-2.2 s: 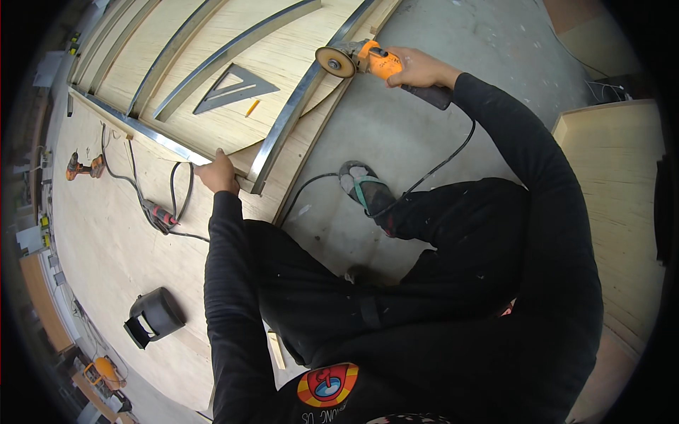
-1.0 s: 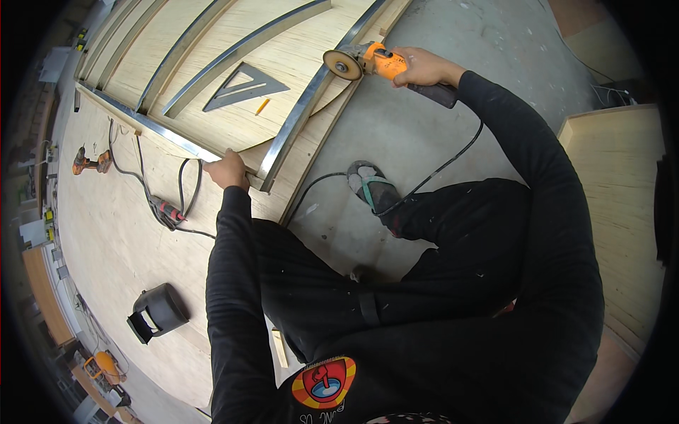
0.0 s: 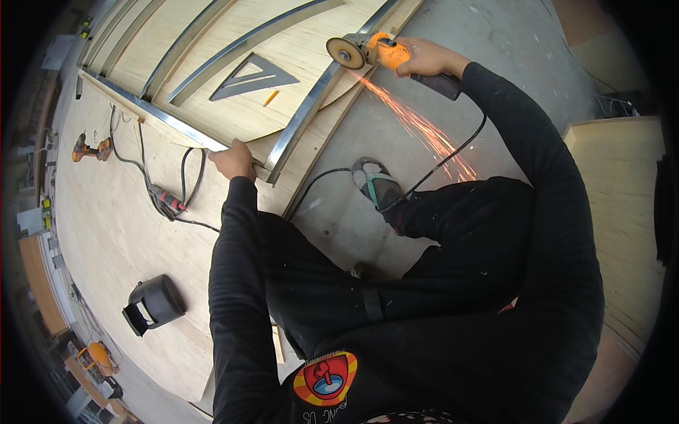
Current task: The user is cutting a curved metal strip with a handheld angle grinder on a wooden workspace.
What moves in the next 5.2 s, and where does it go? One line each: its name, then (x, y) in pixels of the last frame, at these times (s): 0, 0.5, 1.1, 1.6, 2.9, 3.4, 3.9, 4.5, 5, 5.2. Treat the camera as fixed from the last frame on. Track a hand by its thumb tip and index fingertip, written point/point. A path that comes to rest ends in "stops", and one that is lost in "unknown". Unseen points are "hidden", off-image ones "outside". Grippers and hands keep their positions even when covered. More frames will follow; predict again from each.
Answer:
orange angle grinder: (392, 55) (391, 54) (401, 61) (407, 7) outside (405, 52) (401, 56) (393, 48) stops
black power cord: (433, 172) (433, 172) (433, 172) (433, 172) (377, 142) (434, 155) (436, 147) (432, 140) stops
left hand: (236, 139)/(214, 150) (236, 139)/(216, 149) (238, 138)/(216, 150) (242, 135)/(224, 146) (236, 232)/(243, 245) (313, 234)/(309, 232) (311, 230)/(306, 227) (307, 226)/(304, 219) stops
right hand: (398, 74)/(395, 57) (398, 73)/(396, 53) (410, 79)/(405, 63) (395, 21)/(401, 11) (413, 9)/outside (412, 71)/(408, 57) (407, 73)/(403, 58) (400, 64)/(396, 53) (404, 69)/(398, 52) (405, 69)/(399, 54)

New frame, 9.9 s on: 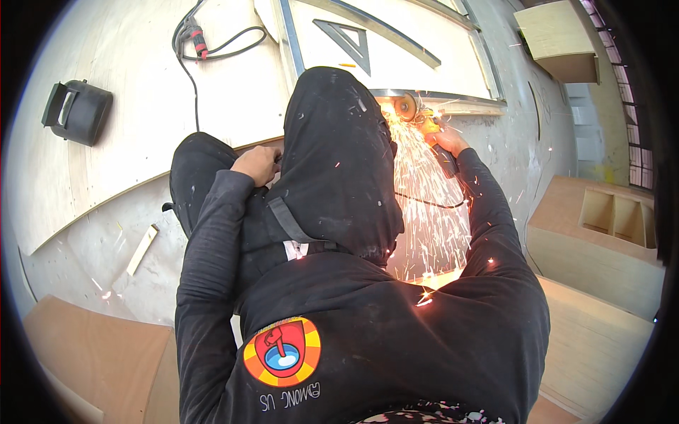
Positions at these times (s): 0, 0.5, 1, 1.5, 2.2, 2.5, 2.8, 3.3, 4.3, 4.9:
orange angle grinder: (429, 126) (427, 128) (425, 128) (425, 129) (435, 149) (446, 141) (448, 140) (455, 163) (453, 106) (442, 97)
black power cord: (410, 197) (410, 196) (410, 197) (410, 199) (410, 215) (404, 211) (304, 124) (328, 159) (419, 37) (383, 99)
left hand: (277, 166)/(273, 160) (276, 167)/(274, 160) (274, 167)/(273, 161) (273, 168)/(272, 162) (271, 167)/(272, 161) (282, 149)/(276, 147) (289, 156)/(289, 163) (285, 210)/(267, 223) outside (128, 72)/(143, 78)
right hand: (424, 137)/(425, 131) (424, 140)/(426, 134) (422, 142)/(424, 132) (420, 142)/(422, 133) (431, 159)/(432, 151) (440, 148)/(440, 144) (444, 141)/(437, 142) (452, 169)/(448, 171) (462, 116)/(449, 101) (451, 103)/(438, 100)

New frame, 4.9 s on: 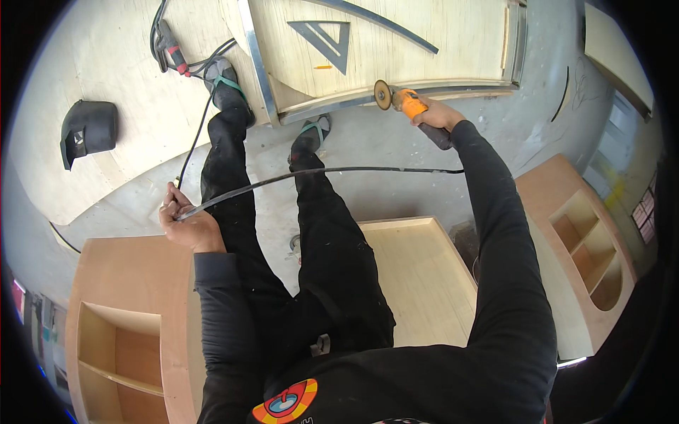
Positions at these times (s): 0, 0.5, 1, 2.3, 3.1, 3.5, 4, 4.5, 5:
orange angle grinder: (414, 107) (412, 107) (411, 101) (407, 106) (409, 101) (408, 97) (406, 97) (404, 96) (405, 92)
black power cord: (318, 170) (320, 160) (317, 149) (305, 152) (307, 142) (305, 138) (303, 136) stops
left hand: (163, 203)/(171, 197) (167, 210)/(180, 207) (175, 206)/(187, 205) (181, 203)/(192, 206) (183, 203)/(193, 205) stops
right hand: (414, 124)/(413, 103) (412, 123)/(413, 101) (409, 117)/(413, 93) (412, 118)/(412, 98) (409, 117)/(412, 94) (410, 111)/(409, 91) (408, 113)/(410, 94) (406, 109)/(407, 96) (408, 105)/(408, 96)

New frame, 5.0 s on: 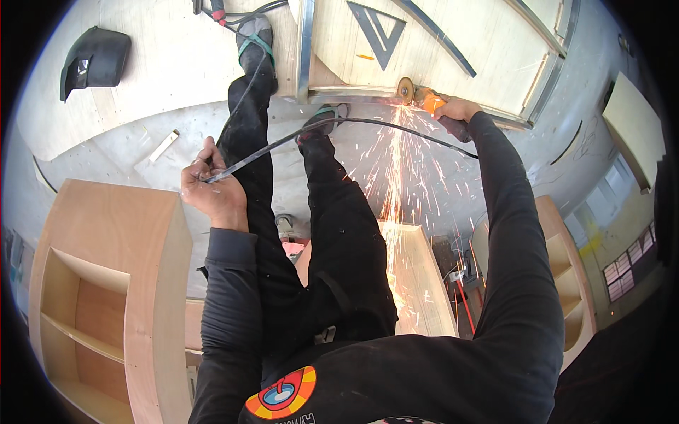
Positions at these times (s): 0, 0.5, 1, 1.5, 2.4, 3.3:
orange angle grinder: (434, 104) (434, 101) (432, 99) (429, 97) (449, 108) (410, 187)
black power cord: (334, 120) (332, 117) (330, 115) (322, 112) (328, 128) (314, 164)
left hand: (194, 164)/(203, 172) (192, 164)/(202, 169) (192, 163)/(203, 168) (191, 162)/(203, 170) (198, 156)/(209, 154) (239, 161)/(225, 163)
right hand: (434, 118)/(435, 108) (434, 113)/(433, 104) (435, 110)/(438, 109) (436, 104)/(436, 107) (448, 123)/(446, 109) (399, 194)/(401, 188)

